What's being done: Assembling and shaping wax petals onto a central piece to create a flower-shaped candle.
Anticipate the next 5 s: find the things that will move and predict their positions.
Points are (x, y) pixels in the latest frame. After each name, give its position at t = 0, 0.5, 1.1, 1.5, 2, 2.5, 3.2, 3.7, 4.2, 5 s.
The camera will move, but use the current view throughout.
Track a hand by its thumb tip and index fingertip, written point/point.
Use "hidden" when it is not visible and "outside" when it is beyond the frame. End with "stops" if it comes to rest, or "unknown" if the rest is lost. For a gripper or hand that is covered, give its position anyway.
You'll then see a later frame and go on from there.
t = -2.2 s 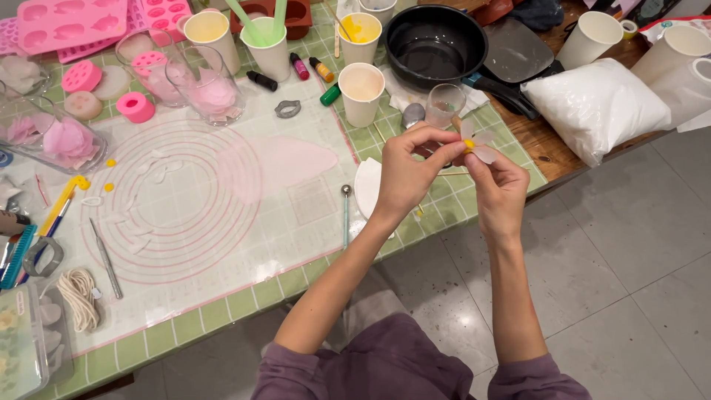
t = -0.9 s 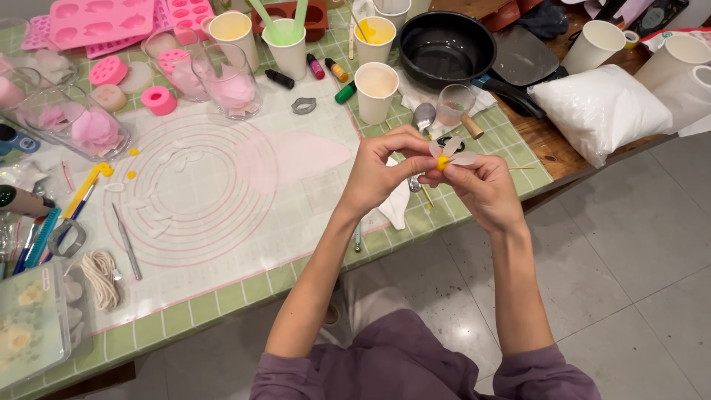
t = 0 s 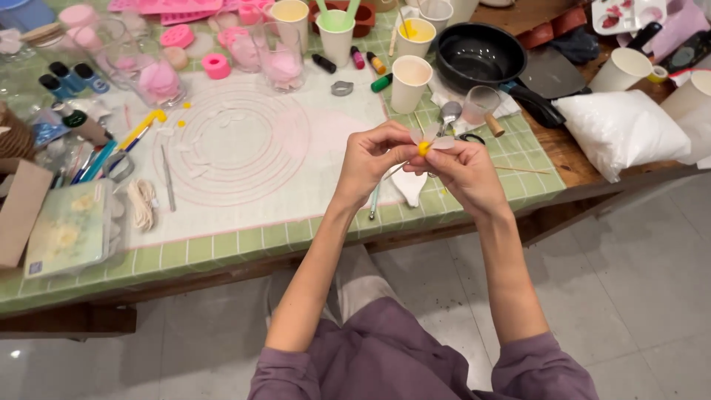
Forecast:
wax flower with yellow center and white petals: (424, 147) (443, 142) (529, 167) (559, 184) (568, 197) (545, 190) (434, 164) (383, 166) (338, 114) (306, 39)
thin wooden skewer: (392, 172) hidden hidden hidden (485, 159) (500, 178) (419, 140) (370, 138) (332, 77) (297, 20)
left hand: (414, 153)/(418, 143) (433, 151)/(439, 139) (516, 169)/(523, 163) (541, 185)/(548, 181) (554, 200)/(561, 194) (534, 192)/(539, 184) (426, 173)/(426, 167) (374, 172)/(373, 153) (334, 114)/(331, 96) (303, 46)/(300, 41)
right hand: (432, 154)/(418, 148) (447, 152)/(439, 140) (528, 178)/(525, 167) (571, 212)/(574, 186) (580, 213)/(570, 201) (556, 202)/(547, 194) (443, 176)/(436, 167) (397, 183)/(400, 160) (353, 129)/(351, 113) (319, 46)/(315, 38)

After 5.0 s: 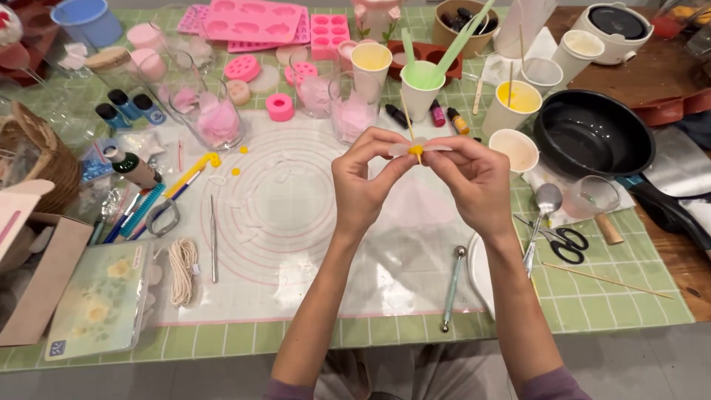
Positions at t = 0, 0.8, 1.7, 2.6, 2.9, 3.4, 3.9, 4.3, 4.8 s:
wax flower with yellow center and white petals: (417, 150) (417, 155) (415, 153) (413, 165) (429, 179) (546, 281) (628, 387) outside (577, 364)
thin wooden skewer: (410, 126) (405, 130) (413, 128) (428, 135) (436, 149) (519, 306) outside outside (577, 379)
left hand: (414, 162)/(411, 156) (416, 164)/(412, 154) (414, 165)/(411, 152) (407, 172)/(408, 167) (422, 186)/(425, 181) (527, 292)/(533, 281) (571, 385)/(583, 359) outside (603, 361)/(597, 346)
right hand: (432, 157)/(427, 144) (431, 160)/(428, 150) (427, 161)/(426, 149) (424, 175)/(423, 161) (436, 190)/(435, 177) (545, 297)/(550, 278) outside/(623, 382) outside/(586, 388) (586, 366)/(567, 351)

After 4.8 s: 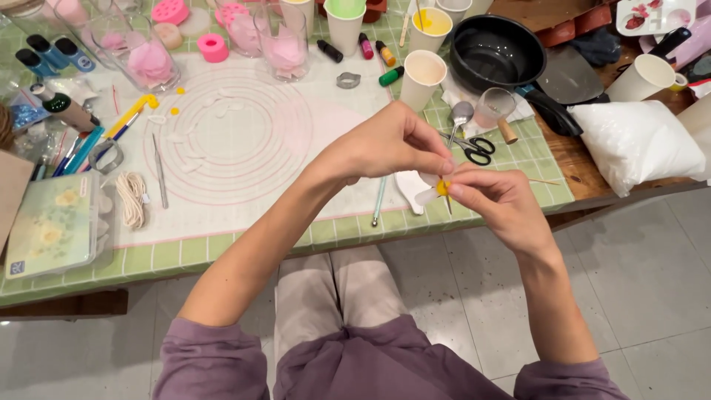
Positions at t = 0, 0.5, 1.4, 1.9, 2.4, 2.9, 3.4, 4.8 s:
wax flower with yellow center and white petals: (442, 187) (440, 186) (456, 170) (470, 152) (459, 157) (468, 148) (465, 148) (449, 148)
thin wooden skewer: (449, 204) (448, 203) (452, 196) (459, 185) (453, 187) (447, 174) hidden hidden
left hand: (448, 167)/(450, 164) (447, 170)/(450, 162) (455, 152)/(446, 162) (445, 153)/(447, 160) (441, 156)/(445, 159) (447, 159)/(455, 146) (442, 156)/(452, 145) (433, 144)/(441, 139)
right hand: (453, 192)/(442, 188) (451, 190)/(439, 186) (466, 179)/(458, 173) (479, 161)/(471, 159) (465, 168)/(456, 164) (474, 161)/(468, 152) (467, 159)/(468, 145) (476, 165)/(458, 147)

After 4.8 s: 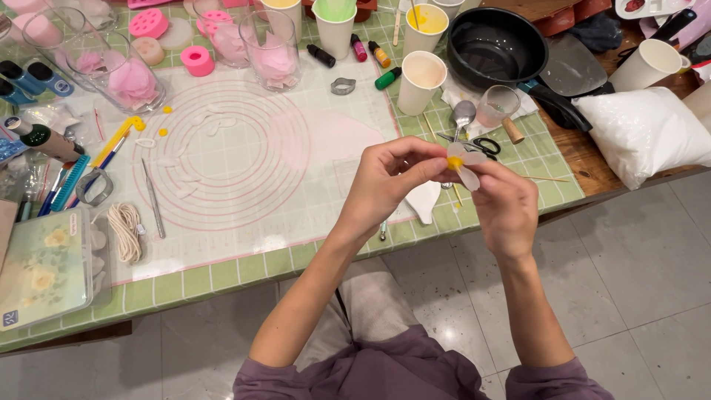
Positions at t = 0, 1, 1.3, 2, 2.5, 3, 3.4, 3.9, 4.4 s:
wax flower with yellow center and white petals: (457, 163) (450, 167) (450, 169) (450, 165) (443, 152) stops
thin wooden skewer: hidden (403, 159) (398, 156) (404, 169) (398, 176) (393, 184) (389, 190) stops
left hand: (440, 163)/(448, 156) (429, 168)/(439, 158) (422, 170)/(440, 158) (431, 174)/(443, 159) (429, 166)/(436, 164) (435, 169)/(438, 171) (439, 169)/(439, 168) (434, 162)/(437, 144) (432, 163)/(435, 147)
right hand: (486, 180)/(465, 160) (472, 172)/(450, 165) (464, 173)/(447, 169) (465, 173)/(452, 167) (454, 177)/(466, 140) (449, 173)/(463, 165) (450, 169)/(458, 162) (447, 162)/(454, 156) (446, 161)/(452, 157)

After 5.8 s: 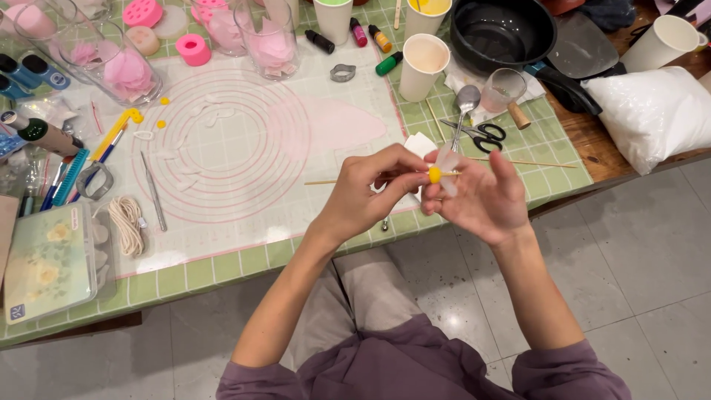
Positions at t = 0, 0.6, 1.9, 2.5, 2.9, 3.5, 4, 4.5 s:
wax flower with yellow center and white petals: (437, 174) (416, 191) (441, 177) (461, 142) (442, 139) (443, 139) (424, 142) (395, 158)
thin wooden skewer: (383, 179) (333, 174) (363, 101) (381, 164) (410, 223) (405, 221) (289, 194) (294, 196)
left hand: (419, 175)/(423, 163) (403, 194)/(400, 184) (408, 154)/(414, 150) (399, 171)/(398, 166) (428, 196)/(429, 191) (424, 189)/(426, 184) (320, 170)/(318, 171) (379, 169)/(371, 158)
right hand: (500, 151)/(429, 159) (427, 207)/(412, 184) (447, 179)/(443, 175) (476, 139)/(465, 136) (456, 139)/(443, 133) (457, 140)/(442, 134) (437, 140)/(426, 141) (405, 153)/(399, 152)

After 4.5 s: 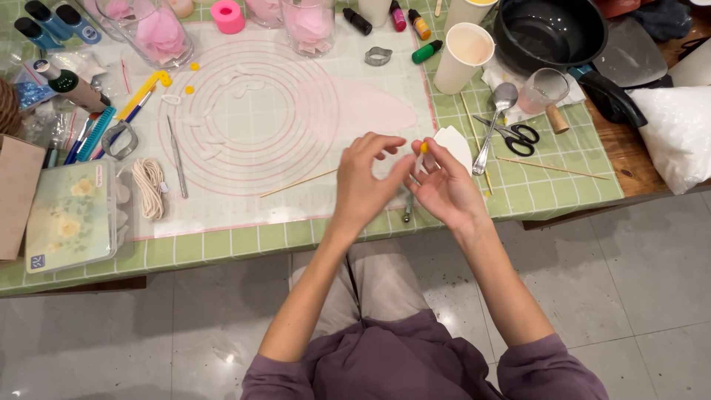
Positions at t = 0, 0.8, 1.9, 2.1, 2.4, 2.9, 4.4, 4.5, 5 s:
wax flower with yellow center and white petals: (423, 149) (416, 155) (419, 158) (417, 157) (419, 159) (423, 163) (428, 185) stops
left hand: (409, 158)/(401, 146) (405, 157)/(409, 149) (414, 163)/(413, 158) (415, 164)/(412, 157) (416, 165)/(414, 158) (419, 170)/(419, 156) (426, 198)/(422, 181) (428, 197)/(423, 183) (424, 198)/(422, 190)
right hand: (434, 144)/(428, 143) (424, 163)/(415, 145) (426, 166)/(418, 149) (424, 165)/(417, 150) (426, 166)/(419, 150) (429, 172)/(436, 134) (442, 190)/(432, 190) stops

